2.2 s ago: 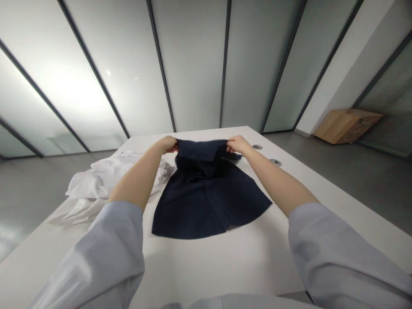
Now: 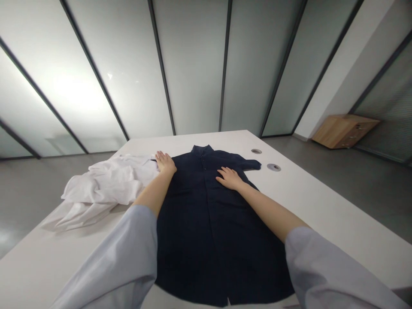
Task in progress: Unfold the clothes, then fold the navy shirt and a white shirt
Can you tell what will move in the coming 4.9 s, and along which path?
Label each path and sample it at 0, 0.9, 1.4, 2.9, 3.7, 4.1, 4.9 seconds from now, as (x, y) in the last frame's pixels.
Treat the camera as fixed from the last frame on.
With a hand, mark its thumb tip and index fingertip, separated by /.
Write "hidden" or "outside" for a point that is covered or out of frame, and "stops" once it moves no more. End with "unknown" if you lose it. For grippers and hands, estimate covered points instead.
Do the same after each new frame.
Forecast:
left hand: (177, 166)/(169, 154) (202, 180)/(196, 172) unknown
right hand: (216, 178)/(217, 171) (255, 158)/(260, 159) unknown

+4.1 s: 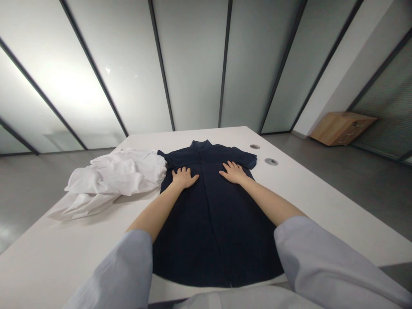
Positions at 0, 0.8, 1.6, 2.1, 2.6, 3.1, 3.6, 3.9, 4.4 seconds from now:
right hand: (219, 171)/(223, 164) (247, 159)/(256, 158) (224, 159)/(225, 154) (220, 166)/(223, 159) (217, 168)/(220, 160) (214, 169)/(216, 162) (219, 173)/(218, 169) stops

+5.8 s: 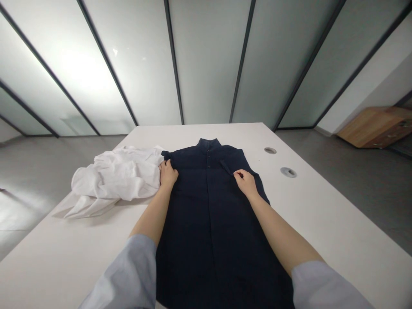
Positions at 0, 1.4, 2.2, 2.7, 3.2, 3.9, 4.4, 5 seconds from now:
navy shirt: (211, 213) (211, 214) (213, 223) (213, 222) (214, 216) stops
left hand: (172, 170)/(170, 160) (194, 174)/(192, 166) (194, 178)/(190, 176) (194, 177)/(190, 168) (193, 160)/(194, 156) (189, 164)/(190, 160) (197, 165)/(189, 158) (206, 177)/(201, 167)
right hand: (236, 174)/(233, 177) (235, 174)/(231, 176) (229, 180)/(232, 177) (230, 179)/(230, 171) (231, 159)/(227, 156) (230, 163)/(227, 161) (222, 165)/(228, 159) (226, 162)/(229, 157)

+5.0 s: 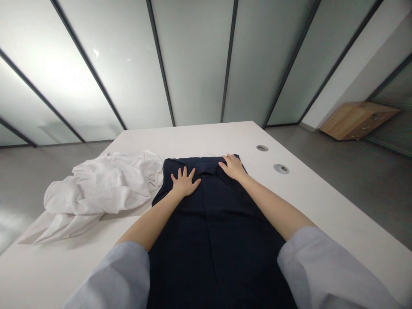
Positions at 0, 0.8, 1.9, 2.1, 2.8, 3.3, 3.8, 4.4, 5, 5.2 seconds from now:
navy shirt: (210, 223) (208, 205) (209, 190) (209, 191) (210, 193) (208, 191) (208, 191) (210, 192) (217, 197) (213, 159)
left hand: (200, 180)/(194, 170) (201, 185)/(192, 175) (188, 193)/(181, 181) (186, 194)/(180, 182) (179, 192)/(174, 183) (177, 193)/(170, 183) (168, 195)/(164, 182) (162, 206)/(164, 210) (114, 172)/(138, 173) (137, 134)/(155, 135)
right hand: (220, 163)/(222, 157) (210, 173)/(214, 164) (233, 189)/(239, 177) (236, 190)/(240, 179) (250, 187)/(253, 182) (250, 187)/(252, 186) (251, 192)/(252, 185) (261, 206)/(257, 211) (317, 171)/(301, 178) (298, 128)/(280, 133)

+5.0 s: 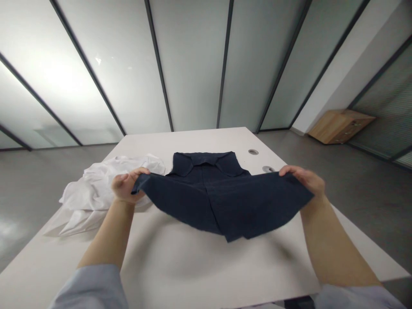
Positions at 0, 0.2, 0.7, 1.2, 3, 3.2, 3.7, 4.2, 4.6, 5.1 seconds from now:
navy shirt: (212, 191) (209, 161) (203, 170) (204, 171) (205, 183) (206, 180) (208, 183) (206, 171) stops
left hand: (130, 172)/(148, 173) (145, 140)/(160, 141) (184, 178)/(176, 168) (176, 188)/(169, 179) (166, 161)/(166, 162) (168, 159)/(166, 160) (182, 191)/(175, 181) (185, 183)/(178, 173) (169, 190)/(165, 184) (164, 189)/(162, 182)
right hand: (288, 169)/(278, 175) (276, 136)/(263, 140) (229, 174)/(234, 166) (242, 183)/(240, 177) (242, 156)/(238, 153) (243, 158)/(244, 154) (241, 182)/(244, 172) (240, 170)/(242, 166) (247, 180)/(247, 181) (252, 176)/(250, 178)

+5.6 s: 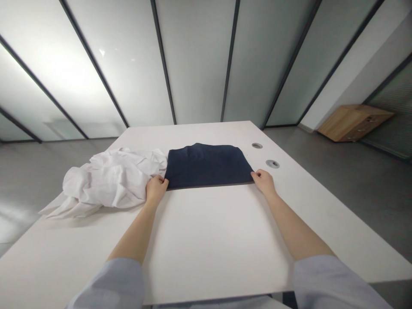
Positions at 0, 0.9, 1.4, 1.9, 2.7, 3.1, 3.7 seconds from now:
navy shirt: (208, 166) (211, 170) (210, 179) (210, 182) (212, 184) stops
left hand: (166, 180)/(165, 183) (194, 191)/(191, 190) (202, 182)/(196, 170) (193, 178)/(187, 171) (192, 174)/(189, 173) (193, 170)/(184, 157) (194, 172)/(194, 163)
right hand: (252, 173)/(253, 178) (232, 175)/(235, 173) (209, 173)/(215, 165) (220, 169)/(221, 162) (233, 173)/(240, 172) (234, 170)/(234, 167) (234, 171)/(231, 165)

